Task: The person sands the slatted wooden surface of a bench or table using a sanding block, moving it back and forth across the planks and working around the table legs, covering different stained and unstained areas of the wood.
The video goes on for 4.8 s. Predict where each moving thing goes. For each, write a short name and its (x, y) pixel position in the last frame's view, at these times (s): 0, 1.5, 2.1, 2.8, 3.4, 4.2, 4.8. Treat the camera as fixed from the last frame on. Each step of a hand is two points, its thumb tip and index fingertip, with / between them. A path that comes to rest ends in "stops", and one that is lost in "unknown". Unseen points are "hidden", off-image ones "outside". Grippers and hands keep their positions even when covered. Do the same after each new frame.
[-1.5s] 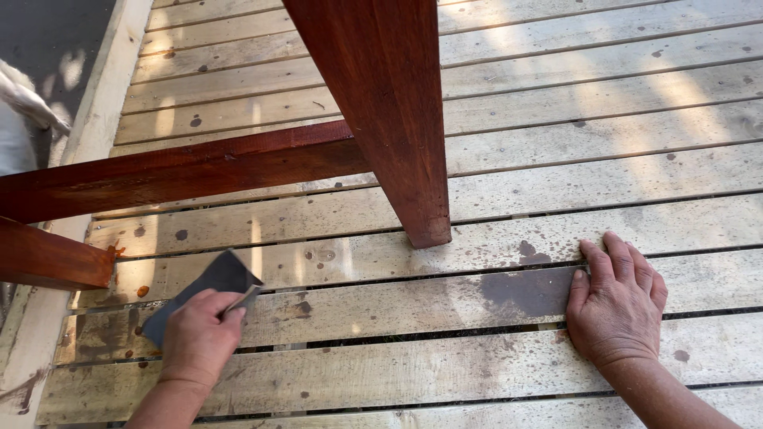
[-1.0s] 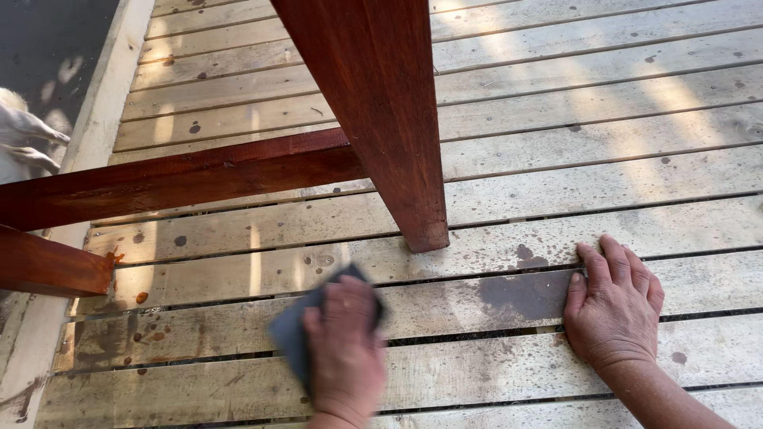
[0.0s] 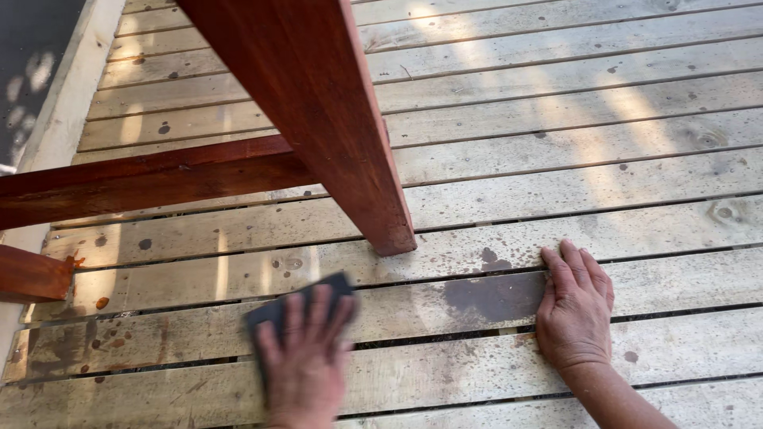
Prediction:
dark gray sandpaper sheet: (296, 329) (448, 291) (440, 332) (403, 319) (438, 329) (400, 323) (391, 338)
left hand: (353, 338)/(352, 290) (498, 326)/(489, 267) (483, 348)/(480, 299) (450, 329)/(430, 280) (488, 334)/(459, 280) (447, 327)/(436, 276) (440, 325)/(412, 280)
right hand: (550, 277)/(545, 250) (643, 293)/(662, 258) (634, 295)/(654, 257) (588, 285)/(606, 245) (568, 279)/(587, 237) (578, 274)/(594, 234) (569, 271)/(591, 230)

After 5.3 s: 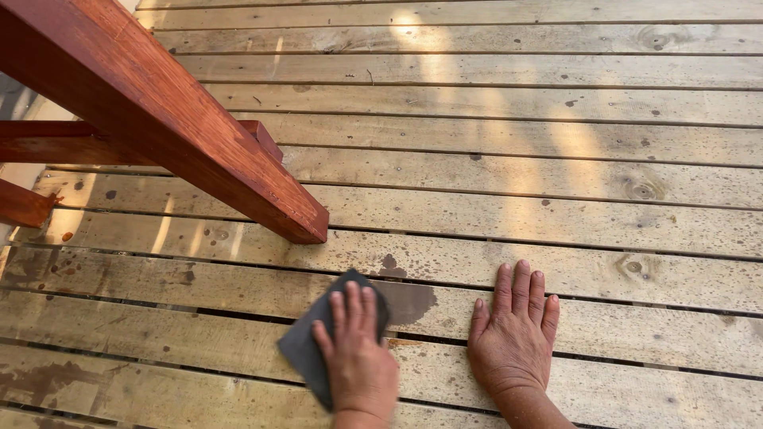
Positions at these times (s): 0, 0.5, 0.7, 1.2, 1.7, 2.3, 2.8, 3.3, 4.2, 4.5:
dark gray sandpaper sheet: (334, 334) (360, 338) (326, 327) (320, 318) (312, 310) (287, 317) (302, 330) (312, 340) (272, 346) (384, 344)
left hand: (372, 342)/(365, 286) (393, 355)/(387, 294) (367, 352)/(373, 288) (363, 326)/(365, 269) (357, 320)/(362, 271) (345, 308)/(330, 263) (362, 333)/(349, 278) (366, 352)/(356, 293) (332, 351)/(333, 294) (395, 357)/(419, 303)
right hand: (480, 302)/(510, 265) (484, 302)/(515, 266) (485, 304)/(515, 267) (486, 302)/(516, 265) (484, 301)/(514, 265) (483, 301)/(513, 265) (486, 300)/(515, 264) (487, 300)/(516, 263) (493, 295)/(521, 258) (494, 293)/(522, 257)

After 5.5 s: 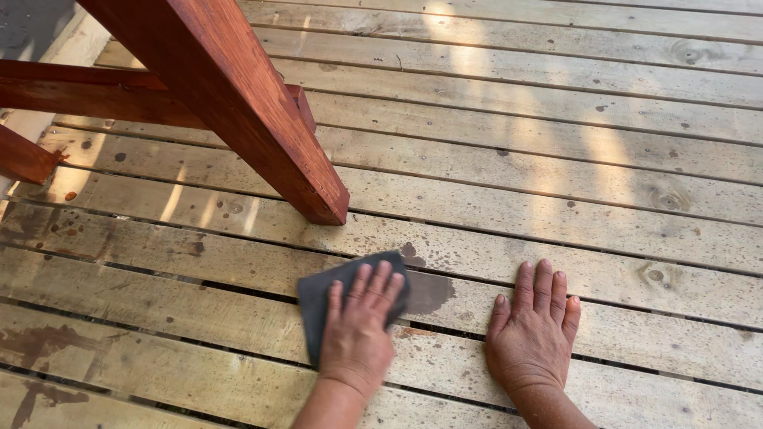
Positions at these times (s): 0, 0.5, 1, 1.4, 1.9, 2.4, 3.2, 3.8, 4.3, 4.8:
dark gray sandpaper sheet: (351, 303) (369, 309) (401, 304) (425, 346) (423, 367) (407, 364) (356, 289) (411, 295) (330, 302) (332, 298)
left hand: (379, 320)/(393, 266) (389, 331)/(409, 280) (419, 317)/(440, 270) (439, 366)/(451, 312) (438, 387)/(442, 330) (430, 387)/(435, 319) (371, 324)/(389, 326) (405, 323)/(422, 325) (356, 326)/(368, 323) (373, 322)/(379, 319)

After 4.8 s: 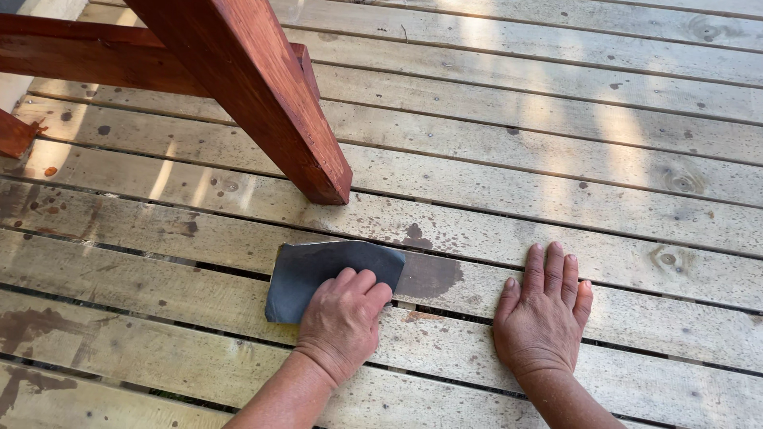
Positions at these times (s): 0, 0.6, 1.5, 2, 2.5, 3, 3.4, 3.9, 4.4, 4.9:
dark gray sandpaper sheet: (331, 281) (320, 280) (346, 284) (344, 282) (302, 272) (283, 260) (238, 304) (220, 318) (321, 335) (247, 313)
left hand: (374, 306)/(380, 303) (356, 311)/(361, 313) (365, 307)/(373, 315) (362, 304)/(378, 310) (322, 301)/(343, 298) (312, 293)/(325, 294) (268, 350)/(295, 340) (259, 357)/(279, 340) (360, 361)/(364, 357) (298, 346)/(296, 331)

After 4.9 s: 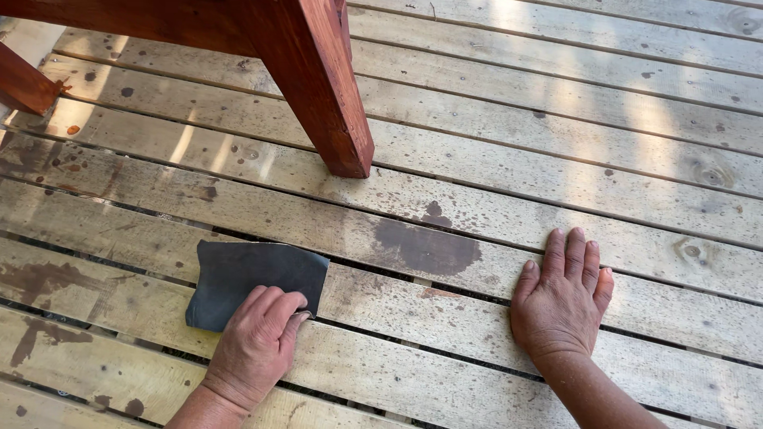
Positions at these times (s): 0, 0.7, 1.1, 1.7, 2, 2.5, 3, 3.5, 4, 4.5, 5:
dark gray sandpaper sheet: (258, 286) (322, 311) (314, 307) (225, 287) (309, 304) (233, 285) (196, 287) (140, 204) (264, 199) (265, 199) (253, 214)
left hand: (306, 323)/(305, 307) (353, 347)/(369, 337) (342, 337)/(343, 346) (279, 316)/(291, 318) (328, 334)/(339, 341) (264, 314)/(277, 308) (235, 312)/(253, 301) (177, 218)/(180, 206) (304, 224)/(313, 218) (306, 215)/(309, 197) (305, 225)/(285, 170)
right hand: (531, 263)/(563, 229) (530, 263)/(561, 230) (527, 264)/(558, 230) (526, 264)/(557, 231) (528, 263)/(558, 231) (529, 261)/(560, 228) (529, 264)/(560, 233) (524, 273)/(554, 240) (520, 284)/(551, 250) stops

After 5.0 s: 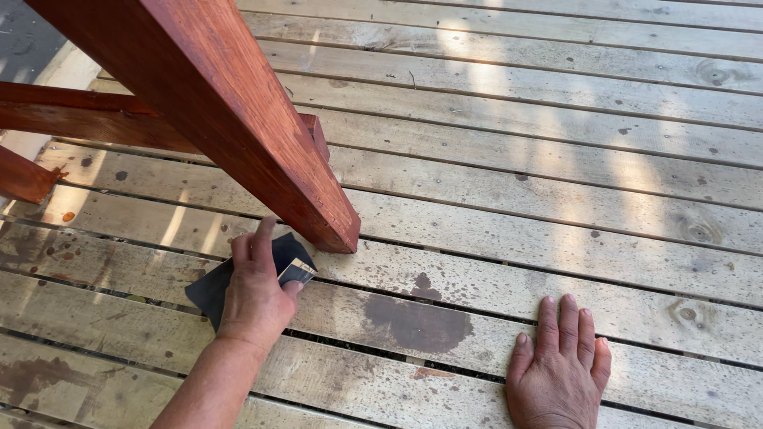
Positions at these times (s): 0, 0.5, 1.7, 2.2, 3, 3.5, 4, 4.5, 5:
dark gray sandpaper sheet: (248, 278) (254, 257) (254, 253) (284, 256) (280, 252) (274, 253) (274, 252) (264, 249) (284, 251)
left hand: (300, 284)/(278, 231) (297, 283)/(306, 256) (309, 282)/(318, 278) (332, 283)/(338, 289) (323, 270)/(337, 269) (321, 285)/(325, 288) (327, 278)/(336, 282) (324, 275)/(333, 276) (321, 278)/(327, 283)

